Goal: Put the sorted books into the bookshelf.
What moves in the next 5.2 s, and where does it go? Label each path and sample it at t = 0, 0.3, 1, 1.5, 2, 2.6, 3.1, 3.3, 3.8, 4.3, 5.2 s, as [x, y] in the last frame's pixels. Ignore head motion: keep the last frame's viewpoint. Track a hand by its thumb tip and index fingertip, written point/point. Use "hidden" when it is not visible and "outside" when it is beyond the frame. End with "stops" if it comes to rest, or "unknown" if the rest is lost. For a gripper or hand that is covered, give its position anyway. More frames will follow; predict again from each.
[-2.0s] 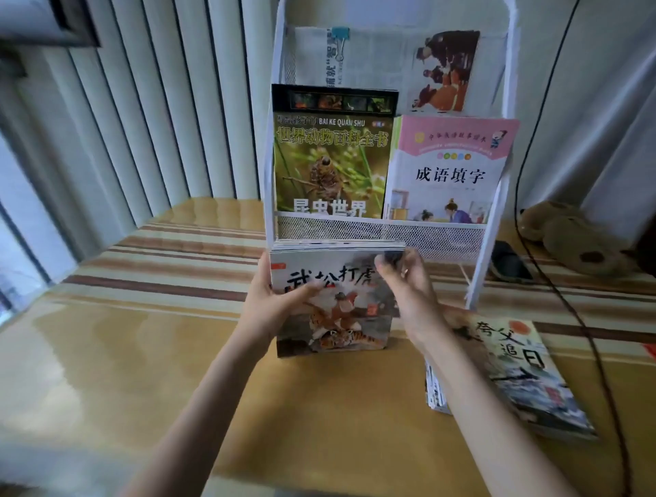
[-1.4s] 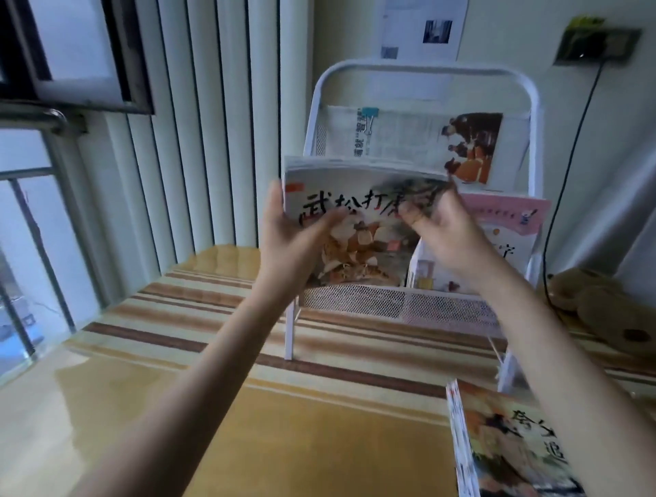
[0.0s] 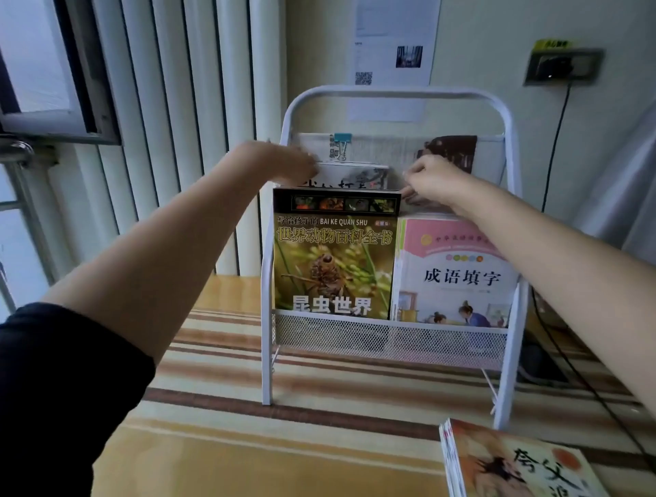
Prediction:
stack of orange 夸父追日 picture books: [518, 469] [518, 469] outside outside outside [467, 465] [441, 219] [453, 67] [460, 177] [460, 189] [476, 199]
left hand: [301, 170]/[300, 168] [319, 183]/[314, 154] [449, 430]/[461, 437] [480, 417]/[474, 432] [504, 460]/[470, 431] [451, 436]/[405, 378] [408, 216]/[352, 168] [443, 63]/[388, 28] [427, 192]/[410, 136] [431, 165]/[430, 148] [287, 235]/[270, 261]
right hand: [403, 175]/[401, 180] [514, 220]/[491, 205] [553, 457]/[584, 448] [553, 455]/[583, 444] [546, 432]/[573, 442] [500, 429]/[486, 403] [453, 204]/[460, 193] [481, 53]/[478, 52] [470, 184]/[496, 150] [457, 173]/[450, 151] [526, 260]/[507, 302]

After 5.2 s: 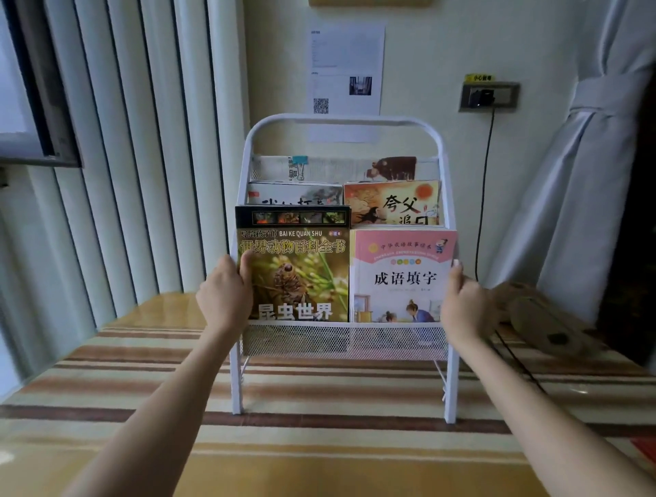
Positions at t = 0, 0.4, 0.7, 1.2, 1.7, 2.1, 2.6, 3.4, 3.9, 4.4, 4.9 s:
stack of orange 夸父追日 picture books: [393, 205] [393, 205] [393, 205] [393, 205] [393, 205] [393, 205] [415, 210] [404, 209] [404, 209] [427, 209] [420, 211]
white metal book rack: [348, 261] [351, 284] stops
left hand: [250, 250]/[236, 275] [225, 267]/[209, 297] [221, 271]/[196, 289] [303, 218]/[287, 210] [272, 213]/[269, 220] [269, 216]/[267, 217] [270, 218]/[270, 218] [268, 216]/[267, 217] [271, 209]/[268, 229] [306, 194]/[298, 188] [300, 199]/[296, 200]
right hand: [458, 262]/[447, 299] [480, 283]/[469, 325] [496, 287]/[492, 286] [349, 253]/[361, 216] [358, 242]/[368, 260] [353, 204]/[353, 216] [342, 198]/[348, 183] [352, 264]/[368, 247] [342, 210]/[355, 236] [338, 201]/[345, 182] [335, 199]/[340, 185]

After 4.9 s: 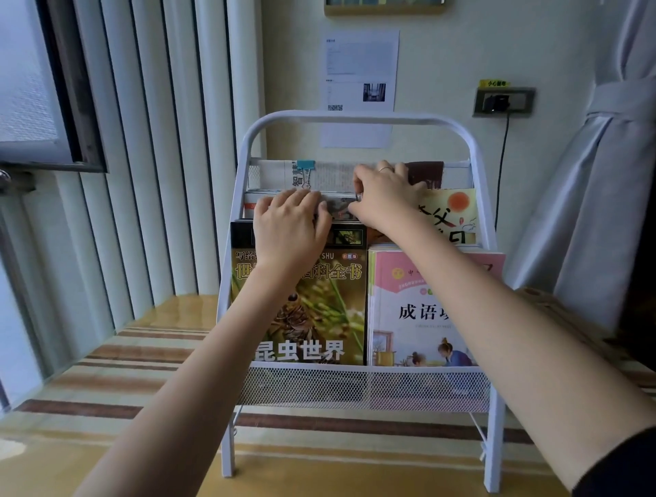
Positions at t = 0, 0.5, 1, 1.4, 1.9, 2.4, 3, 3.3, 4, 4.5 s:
stack of orange 夸父追日 picture books: [436, 215] [434, 214] [434, 216] [412, 223] [411, 219] [418, 212] stops
left hand: [319, 203]/[313, 204] [318, 202]/[315, 201] [318, 203]/[314, 204] [319, 203]/[317, 200] [318, 202]/[316, 193] [378, 214]/[363, 216] [396, 254]/[388, 247] [380, 250]/[385, 243] [384, 291]/[365, 245] [226, 287]/[220, 314]
right hand: [351, 203]/[356, 189] [356, 198]/[360, 189] [359, 198]/[360, 190] [356, 170]/[354, 194] [406, 176]/[395, 180] [459, 227]/[472, 229] [402, 243]/[415, 237] [403, 233]/[407, 248] [400, 236]/[396, 229] [503, 284]/[507, 295]

